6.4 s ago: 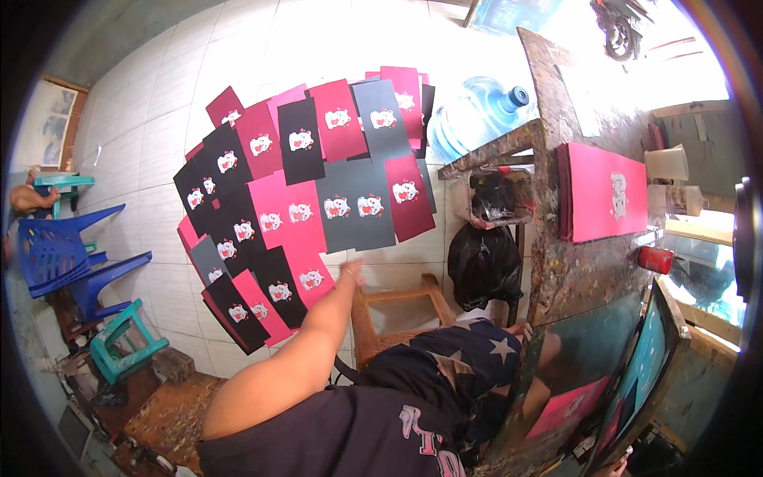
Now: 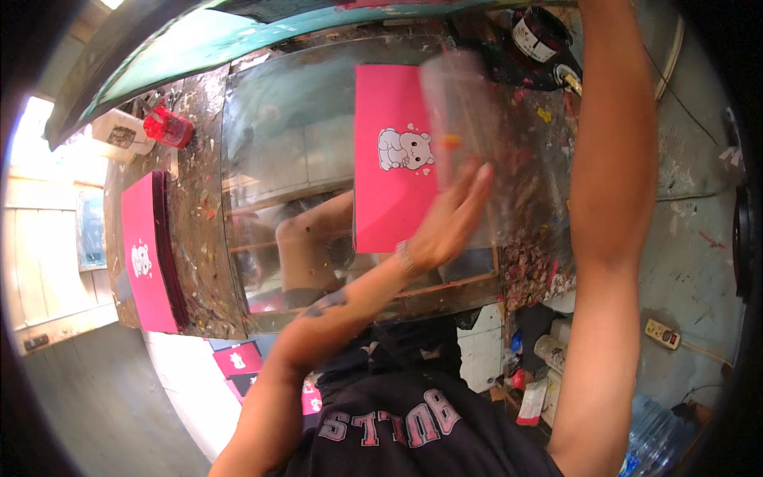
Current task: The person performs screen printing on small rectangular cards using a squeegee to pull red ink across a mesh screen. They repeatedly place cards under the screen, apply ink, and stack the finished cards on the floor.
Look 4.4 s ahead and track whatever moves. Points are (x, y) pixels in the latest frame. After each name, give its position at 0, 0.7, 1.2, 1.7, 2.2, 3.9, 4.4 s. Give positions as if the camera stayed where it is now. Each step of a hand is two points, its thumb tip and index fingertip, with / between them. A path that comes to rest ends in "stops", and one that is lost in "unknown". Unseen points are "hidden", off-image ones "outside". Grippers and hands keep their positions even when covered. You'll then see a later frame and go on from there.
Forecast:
pink card with bear print: (398, 157) (398, 157) (398, 157) (398, 157) (398, 157) (280, 380) (258, 423)
wooden-framed mesh printing screen: (262, 33) (344, 142) (340, 142) (343, 140) (341, 130) outside outside
wooden squeegee: hidden (415, 192) (419, 156) (401, 125) (425, 177) hidden outside
clear plastic sheet: (465, 131) (551, 158) (551, 158) (551, 158) (551, 158) hidden hidden
left hand: (476, 174)/(471, 164) (349, 248)/(327, 227) (346, 254)/(333, 231) (345, 257)/(331, 232) (336, 232)/(309, 207) (297, 409)/(296, 408) (283, 426)/(285, 423)
right hand: outside (418, 206)/(420, 178) (437, 153)/(423, 140) (416, 122)/(404, 115) (404, 220)/(439, 169) outside outside

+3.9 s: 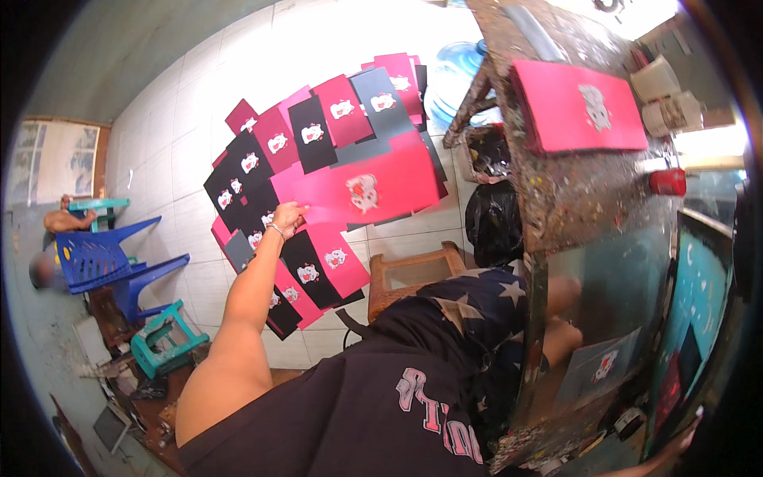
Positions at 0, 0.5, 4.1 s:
pink card with bear print: (361, 191) (269, 139) hidden
wooden-framed mesh printing screen: (691, 328) (693, 323) (697, 351)
left hand: (310, 204)/(310, 201) (262, 168)/(263, 168) (600, 415)/(604, 395)

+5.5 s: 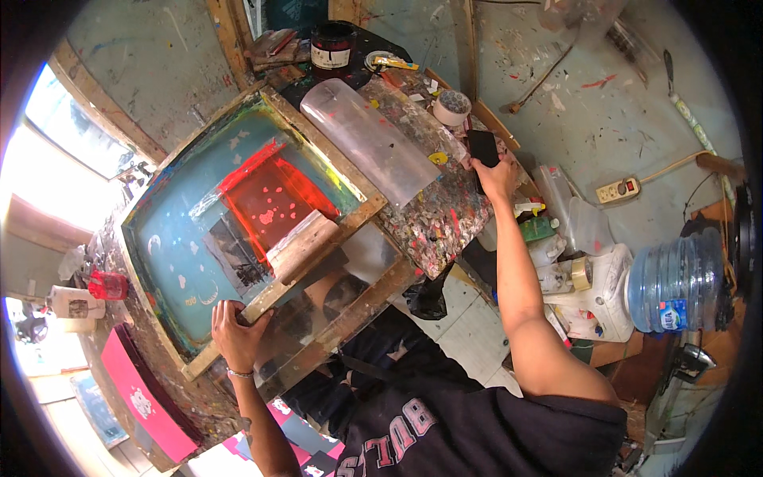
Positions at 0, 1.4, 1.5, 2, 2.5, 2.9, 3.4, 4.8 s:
right hand: (472, 160)/(501, 154) (490, 186)/(506, 167) (490, 186)/(507, 167) (499, 178)/(510, 168) (502, 175)/(513, 166) (504, 175)/(513, 166) (503, 175)/(513, 166) (469, 157)/(499, 138)

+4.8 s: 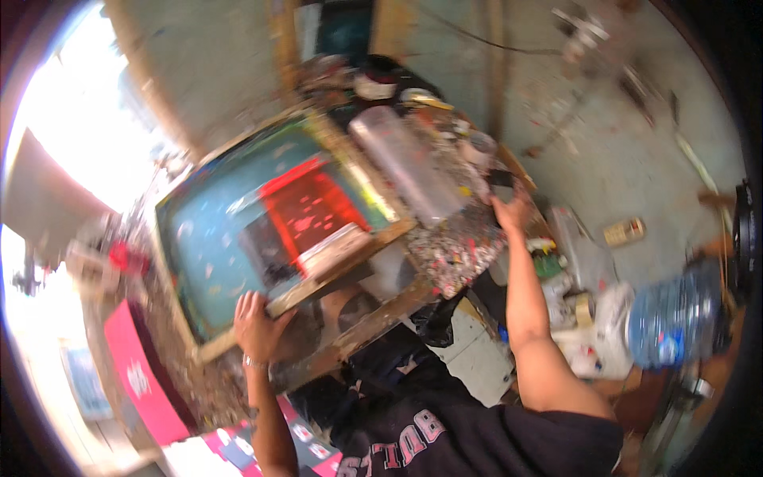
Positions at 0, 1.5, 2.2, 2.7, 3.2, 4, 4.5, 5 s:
gray card with bear print: hidden hidden hidden hidden hidden (300, 232) (281, 311) (310, 441)
wooden-framed mesh printing screen: (274, 227) (262, 228) (263, 231) (260, 230) (259, 230) (228, 186) (246, 122) (212, 102)
wooden squeegee: (334, 252) (283, 175) (320, 236) (327, 234) (289, 175) (276, 123) hidden hidden
left hand: (292, 310)/(266, 306) (298, 322)/(275, 311) (298, 316)/(273, 308) (298, 312)/(272, 306) (299, 316)/(274, 308) (221, 226)/(187, 219) (289, 381)/(263, 370) (325, 475)/(328, 473)
right hand: (488, 197)/(516, 182) (301, 166)/(288, 165) (342, 221)/(323, 218) (346, 218)/(329, 216) (308, 166)/(293, 165) (262, 137)/(294, 102) (230, 39)/(279, 33) (307, 34)/(328, 28)

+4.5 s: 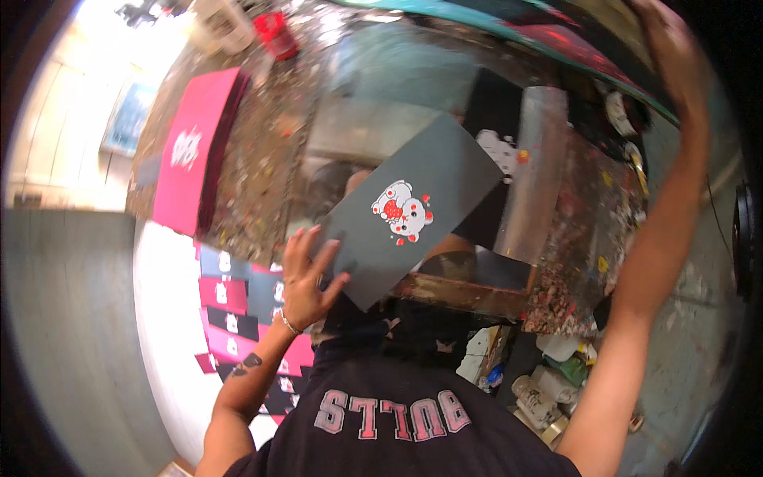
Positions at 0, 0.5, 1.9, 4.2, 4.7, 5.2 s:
gray card with bear print: (405, 211) (296, 323) (214, 381) hidden hidden hidden
black card with bear print: (492, 145) (492, 145) hidden (494, 162) (494, 162) (505, 155)
wooden-framed mesh printing screen: (548, 36) outside (547, 92) hidden hidden outside
clear plastic sheet: (533, 173) (533, 173) (533, 173) (533, 173) (533, 173) (580, 176)
left hand: (343, 271)/(329, 241) (274, 352)/(277, 351) (275, 323)/(275, 327) (422, 232)/(439, 167) (423, 232)/(439, 168) (579, 192)/(558, 154)
right hand: outside/(635, 15) (631, 30)/(639, 42) (611, 102)/(608, 90) unknown

